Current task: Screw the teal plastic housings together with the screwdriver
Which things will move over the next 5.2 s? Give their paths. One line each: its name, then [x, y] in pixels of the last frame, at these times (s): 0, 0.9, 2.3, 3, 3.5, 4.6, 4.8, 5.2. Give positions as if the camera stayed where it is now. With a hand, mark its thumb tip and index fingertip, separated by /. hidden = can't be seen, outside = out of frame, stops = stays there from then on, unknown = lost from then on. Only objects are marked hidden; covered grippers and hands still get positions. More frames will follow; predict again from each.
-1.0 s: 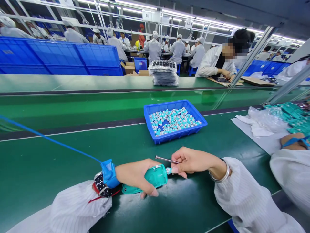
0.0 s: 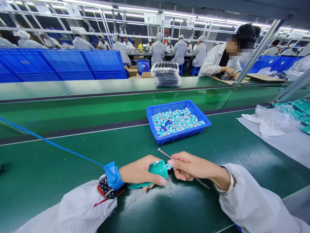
metal screwdriver: [183, 168] [189, 167] [181, 159] [168, 149] [171, 146] [164, 146] [168, 145] [163, 146]
teal plastic housing: [151, 175] [155, 175] hidden [246, 135] stops
teal plastic housing: hidden hidden hidden [140, 172] [157, 173] [160, 175] stops
small teal and white cap: [169, 166] [175, 162] hidden hidden hidden hidden hidden hidden
left hand: [168, 186]/[159, 181] [170, 178]/[168, 171] unknown
right hand: [167, 162]/[176, 170] [174, 155]/[179, 165] [174, 152]/[172, 146] [171, 133]/[163, 147] [175, 130]/[173, 150] [165, 142]/[161, 152] [170, 137]/[165, 148] [164, 139]/[160, 150]

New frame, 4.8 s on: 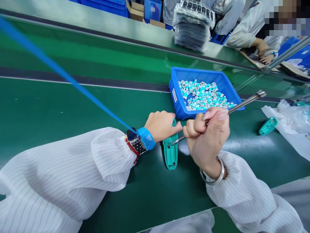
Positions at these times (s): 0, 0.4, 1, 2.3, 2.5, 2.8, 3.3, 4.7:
metal screwdriver: [213, 120] [207, 121] [218, 130] [217, 143] [215, 146] [227, 99] [190, 94] [222, 143]
teal plastic housing: [170, 146] [171, 146] [171, 145] [168, 136] [167, 135] [170, 136] [163, 131] [171, 175]
left hand: [180, 123]/[170, 124] [180, 123]/[171, 124] [182, 123]/[172, 124] [179, 118]/[169, 118] [179, 118]/[168, 117] [176, 121]/[168, 120] [176, 107]/[173, 115] [196, 191]/[178, 193]
right hand: [219, 110]/[206, 122] [211, 111]/[199, 124] [224, 123]/[208, 136] [222, 133]/[207, 142] [222, 139]/[207, 147] [213, 100]/[205, 105] [183, 88]/[186, 92] [206, 161]/[212, 164]

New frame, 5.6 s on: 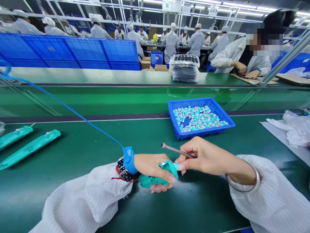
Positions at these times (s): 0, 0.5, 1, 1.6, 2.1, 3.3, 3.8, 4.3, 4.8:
metal screwdriver: [186, 155] [223, 151] [255, 149] [212, 146] [203, 146] [204, 153] [201, 151] [195, 153] [202, 163]
teal plastic housing: [159, 176] [207, 156] [244, 140] stops
teal plastic housing: [30, 148] [30, 148] [101, 158] [176, 168] [174, 166] [171, 167] [167, 168] [167, 169] [167, 173]
left hand: [179, 185]/[163, 188] [119, 137]/[118, 132] unknown

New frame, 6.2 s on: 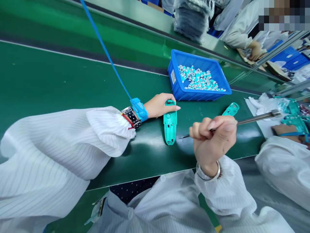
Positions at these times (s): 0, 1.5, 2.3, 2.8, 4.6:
metal screwdriver: [225, 126] [194, 72] [190, 81] [183, 89] hidden
teal plastic housing: [170, 123] [172, 118] [172, 107] [159, 106] [235, 116]
small teal and white cap: hidden [184, 82] [173, 99] [168, 101] hidden
left hand: [181, 109]/[176, 107] [182, 120]/[164, 130] [183, 114]/[164, 126] [175, 118]/[169, 116] unknown
right hand: [227, 120]/[211, 129] [186, 79]/[188, 82] [173, 90]/[177, 102] [163, 95]/[169, 104] unknown

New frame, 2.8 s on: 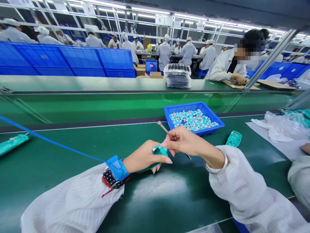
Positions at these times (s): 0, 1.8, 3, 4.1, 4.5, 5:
metal screwdriver: [173, 139] hidden [188, 144] [195, 146] [192, 149] [199, 154]
teal plastic housing: [155, 159] [238, 146] [238, 146] hidden hidden hidden
teal plastic housing: [12, 144] hidden [166, 161] [164, 161] [161, 162] [154, 166]

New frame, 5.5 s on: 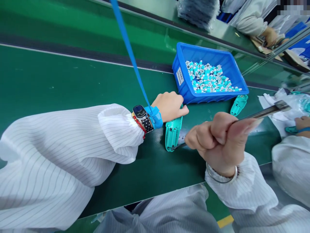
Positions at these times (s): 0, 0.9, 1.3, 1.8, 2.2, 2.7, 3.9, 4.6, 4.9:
metal screwdriver: [228, 127] [220, 120] [227, 66] [198, 78] [226, 101] [210, 126] [267, 118] hidden hidden
teal plastic housing: [173, 129] [173, 121] [170, 118] [165, 119] [169, 132] [180, 140] [301, 114] stops
small teal and white cap: hidden hidden hidden hidden [218, 106] [192, 137] hidden hidden hidden
left hand: [184, 107]/[177, 107] [188, 107]/[179, 106] [184, 102]/[171, 107] [184, 99]/[172, 106] [204, 137]/[183, 138] [200, 164]/[180, 154] [169, 112]/[143, 114] unknown
right hand: [249, 121]/[227, 144] [230, 112]/[210, 136] [217, 68]/[216, 80] [191, 79]/[194, 80] [218, 107]/[211, 104] [191, 132]/[191, 137] [268, 104]/[263, 106] unknown

